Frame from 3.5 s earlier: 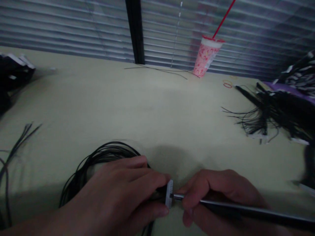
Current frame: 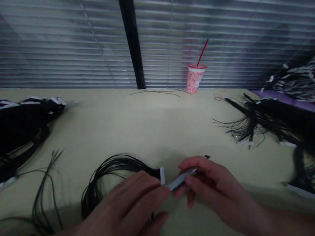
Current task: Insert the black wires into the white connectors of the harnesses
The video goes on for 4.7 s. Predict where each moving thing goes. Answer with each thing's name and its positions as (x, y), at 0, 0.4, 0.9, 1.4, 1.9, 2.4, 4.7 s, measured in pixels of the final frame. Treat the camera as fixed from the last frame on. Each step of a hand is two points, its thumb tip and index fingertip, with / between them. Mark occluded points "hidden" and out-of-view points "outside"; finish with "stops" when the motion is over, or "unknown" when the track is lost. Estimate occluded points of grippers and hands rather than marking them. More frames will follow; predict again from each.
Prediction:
black wire harness with white connector: (122, 165) (122, 165) (122, 165) (116, 164) (116, 158) (112, 158) (111, 159)
slim metal utility knife: (183, 178) (174, 176) (181, 175) (194, 173) (193, 187) hidden hidden
right hand: (186, 177)/(181, 169) (192, 189)/(195, 193) (184, 192)/(173, 184) (192, 174)/(182, 177) (195, 192)/(187, 190) unknown

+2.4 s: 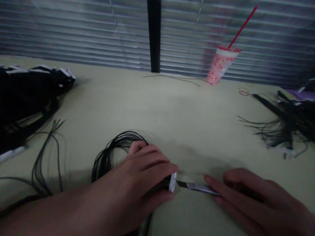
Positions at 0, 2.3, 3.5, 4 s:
black wire harness with white connector: (124, 143) (123, 144) (122, 148) (126, 152)
slim metal utility knife: hidden hidden (224, 198) (224, 189)
left hand: (168, 191)/(182, 177) (175, 188)/(183, 178) (178, 192)/(185, 179) (182, 194)/(191, 180)

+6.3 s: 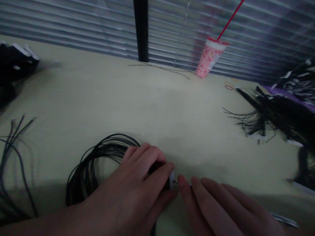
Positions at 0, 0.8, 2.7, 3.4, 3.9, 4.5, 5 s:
black wire harness with white connector: (112, 148) (114, 148) (131, 149) (130, 148) (118, 142) (116, 144) (113, 149)
slim metal utility knife: hidden (225, 188) (203, 187) (201, 190) (217, 176) (213, 182) (218, 186)

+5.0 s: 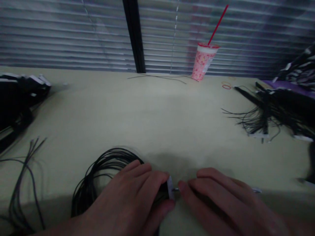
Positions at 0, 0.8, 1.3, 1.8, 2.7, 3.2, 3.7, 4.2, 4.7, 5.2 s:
black wire harness with white connector: (116, 160) (113, 160) (114, 159) (112, 159) (112, 160) (112, 160) (112, 160) (112, 161) (121, 162) (124, 162)
slim metal utility knife: (216, 191) (211, 185) (215, 184) (211, 185) (217, 190) (222, 196) (220, 194) (216, 194) (198, 189) (198, 189)
left hand: (166, 199)/(166, 191) (161, 195)/(164, 187) (160, 200)/(164, 185) (163, 197)/(164, 184) (166, 196)/(165, 191) (166, 195)/(165, 191) (166, 194)/(165, 193) (164, 200)/(162, 198) (161, 192)/(167, 191) (164, 192)/(164, 204)
right hand: (207, 195)/(191, 197) (191, 190)/(190, 196) (209, 184)/(190, 188) (204, 185)/(187, 187) (206, 202)/(186, 199) (194, 211)/(181, 202) (198, 207)/(184, 205) (197, 202)/(184, 201) (176, 212)/(176, 189) (178, 208)/(181, 195)

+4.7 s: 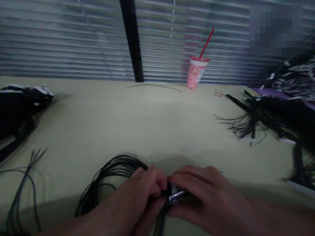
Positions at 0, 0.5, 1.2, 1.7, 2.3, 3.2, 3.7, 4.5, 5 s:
black wire harness with white connector: (120, 167) (122, 167) (115, 163) (113, 163) stops
slim metal utility knife: (192, 191) (191, 191) (198, 181) (201, 181) (199, 181) (198, 181) (201, 184) (199, 183) (204, 188)
left hand: (157, 196)/(163, 194) (160, 194)/(160, 206) (158, 196)/(167, 174) (157, 192)/(159, 187) (157, 193)/(160, 186) (158, 193)/(161, 189) stops
right hand: (171, 214)/(171, 192) (173, 210)/(176, 197) (188, 192)/(173, 180) (189, 191)/(178, 187) (188, 195)/(176, 187) (188, 190)/(178, 188) (188, 196)/(177, 189) (186, 200)/(175, 188) (188, 197)/(178, 198)

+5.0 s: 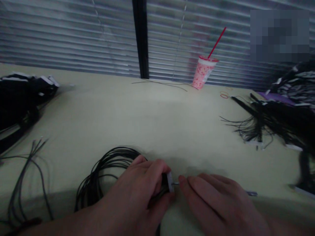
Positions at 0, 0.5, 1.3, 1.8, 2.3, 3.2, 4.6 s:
slim metal utility knife: (214, 189) (210, 185) (214, 184) (208, 179) (205, 182) (199, 177) (203, 179)
left hand: (168, 192)/(168, 187) (166, 190)/(167, 188) (162, 191)/(164, 184) (163, 191)/(168, 183) (165, 193)/(168, 186) (166, 194)/(169, 189) (165, 192)/(171, 179)
right hand: (199, 197)/(185, 198) (190, 190)/(184, 194) (195, 196)/(183, 188) (197, 188)/(181, 176) (200, 191)/(186, 189) (206, 189)/(186, 173) (196, 188)/(180, 175)

